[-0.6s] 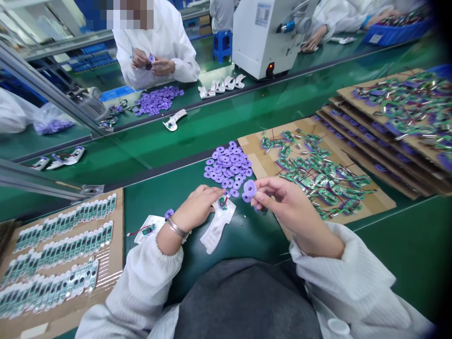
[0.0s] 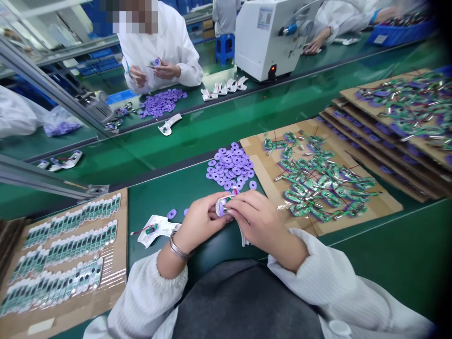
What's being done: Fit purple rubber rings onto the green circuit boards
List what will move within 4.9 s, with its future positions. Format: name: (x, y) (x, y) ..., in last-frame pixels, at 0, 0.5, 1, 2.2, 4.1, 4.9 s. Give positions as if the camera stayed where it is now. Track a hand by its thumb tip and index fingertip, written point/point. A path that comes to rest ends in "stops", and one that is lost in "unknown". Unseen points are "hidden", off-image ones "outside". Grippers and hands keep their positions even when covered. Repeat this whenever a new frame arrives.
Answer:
purple rubber ring: (220, 208) (223, 202) (224, 207) (204, 195) hidden hidden
left hand: (231, 217)/(232, 197) (226, 210)/(233, 194) (227, 213)/(234, 194) (214, 197)/(213, 188) unknown
right hand: (232, 209)/(226, 207) (233, 208)/(231, 205) (234, 210)/(232, 209) (237, 211)/(233, 190) (193, 196)/(191, 198) (187, 198)/(188, 196)

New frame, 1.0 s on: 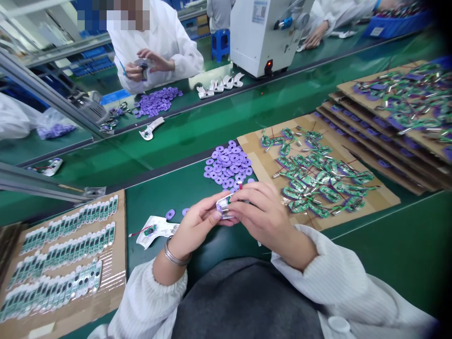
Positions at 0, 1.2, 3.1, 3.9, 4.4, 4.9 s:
white plastic housing: (227, 202) (223, 199) hidden hidden (177, 83) (177, 83)
green circuit board: (232, 200) (228, 194) hidden hidden (168, 103) (168, 103)
purple rubber ring: (221, 206) (202, 194) hidden hidden hidden hidden
left hand: (224, 212)/(232, 193) (211, 196)/(210, 187) unknown
right hand: (232, 209)/(230, 208) (235, 210)/(231, 189) (191, 196)/(189, 198) (185, 198)/(186, 195) (187, 195)/(188, 194) (273, 148)/(267, 152)

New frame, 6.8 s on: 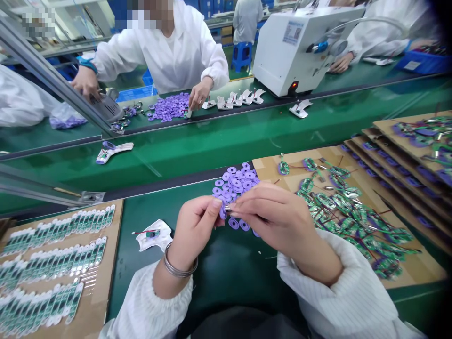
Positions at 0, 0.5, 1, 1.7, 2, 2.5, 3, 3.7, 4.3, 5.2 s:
white plastic housing: (155, 235) (155, 235) (155, 235) (155, 235) (173, 236) (222, 216) (224, 216) (230, 246) (237, 278) (222, 290)
green circuit board: (234, 210) (234, 210) (237, 211) (260, 207) (259, 219) (224, 227) (225, 225) (237, 243) (236, 271) (215, 260)
purple rubber ring: (222, 209) (220, 204) (219, 204) (238, 202) (235, 216) (210, 231) (211, 229) (202, 232) (211, 250) hidden
left hand: (220, 197)/(222, 224) (214, 198)/(219, 221) (213, 201)/(218, 221) (134, 227)/(134, 214) (162, 239)/(155, 226) (220, 236)/(212, 218) (227, 242)/(222, 214) (214, 235)/(215, 220) (235, 293)/(233, 274) (220, 266)/(219, 251)
right hand: (236, 211)/(232, 216) (229, 210)/(227, 207) (225, 208)/(224, 207) (242, 207)/(239, 202) (242, 218)/(236, 218) (226, 231)/(212, 234) (228, 229)/(212, 230) (246, 235)/(243, 229) (235, 249)/(231, 250) (223, 253)/(221, 251)

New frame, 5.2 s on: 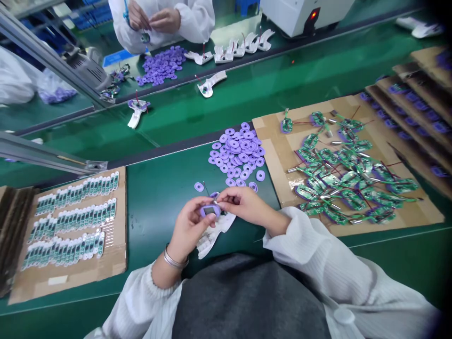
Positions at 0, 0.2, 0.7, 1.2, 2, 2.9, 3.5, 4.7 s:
white plastic housing: (215, 231) (216, 231) (224, 229) (227, 228) (218, 227) (226, 148) (190, 75) (187, 65)
green circuit board: (210, 211) (210, 208) (209, 204) (217, 204) (221, 204) (234, 141) (198, 75) hidden
purple rubber ring: hidden hidden hidden (210, 201) (212, 202) (238, 120) hidden hidden
left hand: (215, 215)/(214, 203) (218, 219)/(215, 200) (207, 201)/(212, 194) (215, 207)/(215, 196) (223, 208)/(214, 199) (188, 158)/(180, 137) (172, 141)/(171, 135) (227, 185)/(222, 159)
right hand: (218, 205)/(217, 204) (218, 207)/(216, 206) (218, 204)/(215, 204) (220, 205)/(219, 209) (223, 208)/(222, 214) (242, 128)/(238, 123) (188, 66)/(192, 70) (300, 217)/(304, 174)

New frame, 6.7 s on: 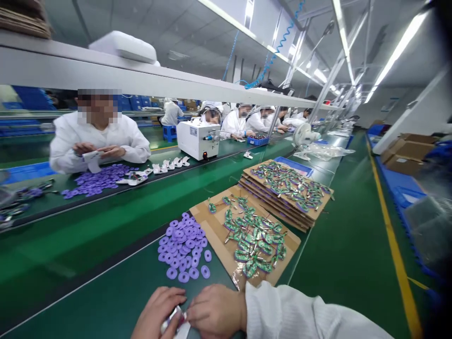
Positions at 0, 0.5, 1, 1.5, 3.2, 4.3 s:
white plastic housing: (178, 325) outside outside (147, 324) (155, 280) (155, 280)
green circuit board: (213, 207) (213, 207) (213, 207) (205, 202) (166, 267) (171, 258)
purple rubber ring: hidden hidden hidden hidden (147, 264) (160, 258)
right hand: (193, 334)/(194, 329) (195, 309)/(185, 311) (222, 231)/(219, 230) (198, 195)/(200, 198) (157, 266)/(155, 264) (169, 256)/(164, 261)

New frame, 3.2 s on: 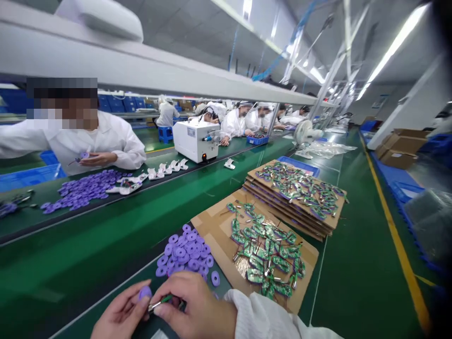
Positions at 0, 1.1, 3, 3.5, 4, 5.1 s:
white plastic housing: (160, 335) (160, 335) outside outside outside outside
green circuit board: (168, 300) (174, 286) hidden (179, 324) (160, 325) (167, 323)
purple rubber ring: (145, 295) (159, 290) hidden outside outside outside
left hand: (149, 290)/(148, 283) (160, 293)/(161, 281) outside outside/(153, 316) outside/(150, 316) outside/(145, 331)
right hand: (156, 307)/(153, 301) (171, 288)/(165, 296) unknown

